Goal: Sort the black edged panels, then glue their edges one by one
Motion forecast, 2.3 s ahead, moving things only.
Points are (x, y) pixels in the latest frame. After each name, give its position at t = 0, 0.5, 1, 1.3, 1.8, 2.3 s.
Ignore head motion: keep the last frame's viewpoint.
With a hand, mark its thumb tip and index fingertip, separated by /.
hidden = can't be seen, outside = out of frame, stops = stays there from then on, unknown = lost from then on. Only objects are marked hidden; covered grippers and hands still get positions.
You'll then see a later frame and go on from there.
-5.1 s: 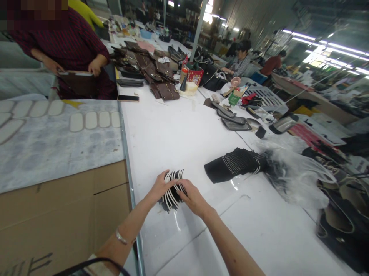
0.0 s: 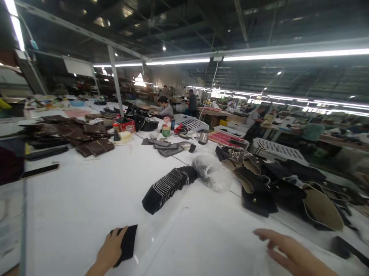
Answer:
stack of black edged panels: (126, 243) (132, 226) (137, 212) (140, 205) (137, 210) (150, 203)
right hand: (268, 246)/(256, 233) (189, 186)/(187, 185) (182, 173)/(181, 172) (176, 172)/(177, 172) unknown

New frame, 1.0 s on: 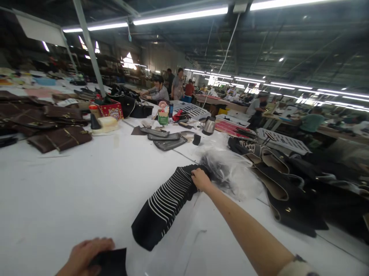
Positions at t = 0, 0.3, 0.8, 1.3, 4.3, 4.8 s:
stack of black edged panels: (123, 256) (128, 239) (123, 247) (146, 240) (130, 274) outside
right hand: (192, 176)/(190, 175) (183, 175)/(185, 175) unknown

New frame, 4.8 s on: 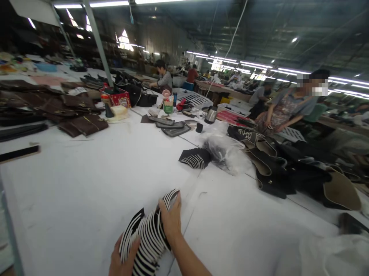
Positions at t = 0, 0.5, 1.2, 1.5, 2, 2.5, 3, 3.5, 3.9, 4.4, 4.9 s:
left hand: (136, 242)/(133, 234) (140, 235)/(128, 229) (141, 236)/(129, 239) (141, 236)/(125, 236) (142, 243)/(125, 236) (142, 244)/(125, 236) (141, 244)/(125, 236) stops
right hand: (162, 200)/(181, 193) (171, 182)/(166, 185) (168, 206)/(168, 198) (167, 218)/(176, 199) (172, 219)/(172, 217) (181, 217)/(176, 215) (175, 216)/(171, 214) (173, 221)/(168, 212) (164, 224)/(166, 218) (160, 229)/(159, 218) (164, 232)/(162, 214)

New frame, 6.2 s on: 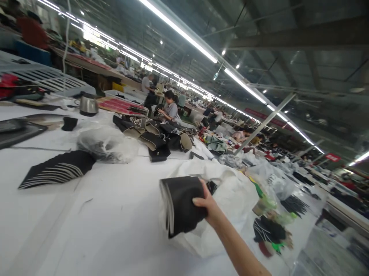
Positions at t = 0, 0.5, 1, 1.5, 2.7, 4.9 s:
small bundle of black panels: (183, 205) hidden hidden hidden hidden (207, 196)

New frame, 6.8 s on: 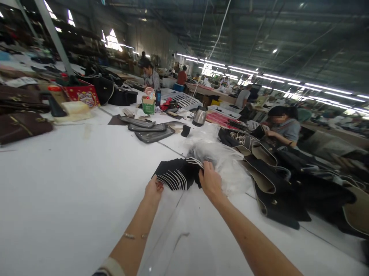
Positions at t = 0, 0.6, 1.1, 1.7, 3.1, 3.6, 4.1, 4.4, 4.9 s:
short row of black edged panels: (178, 174) (185, 170) (191, 174) hidden hidden hidden hidden hidden hidden
left hand: (157, 175)/(159, 178) (178, 164)/(180, 164) (185, 169)/(189, 168) unknown
right hand: (204, 170)/(203, 166) (192, 171)/(201, 159) (200, 182)/(208, 162) unknown

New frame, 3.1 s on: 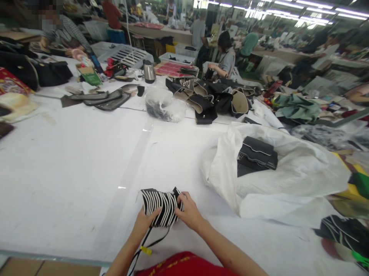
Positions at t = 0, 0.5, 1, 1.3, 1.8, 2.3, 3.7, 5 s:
right hand: (178, 208)/(178, 204) (179, 208)/(173, 204) (174, 206)/(171, 202) (169, 207)/(170, 200) (163, 202)/(168, 199) (163, 200)/(167, 196) (159, 200)/(163, 193) (170, 193)/(176, 183)

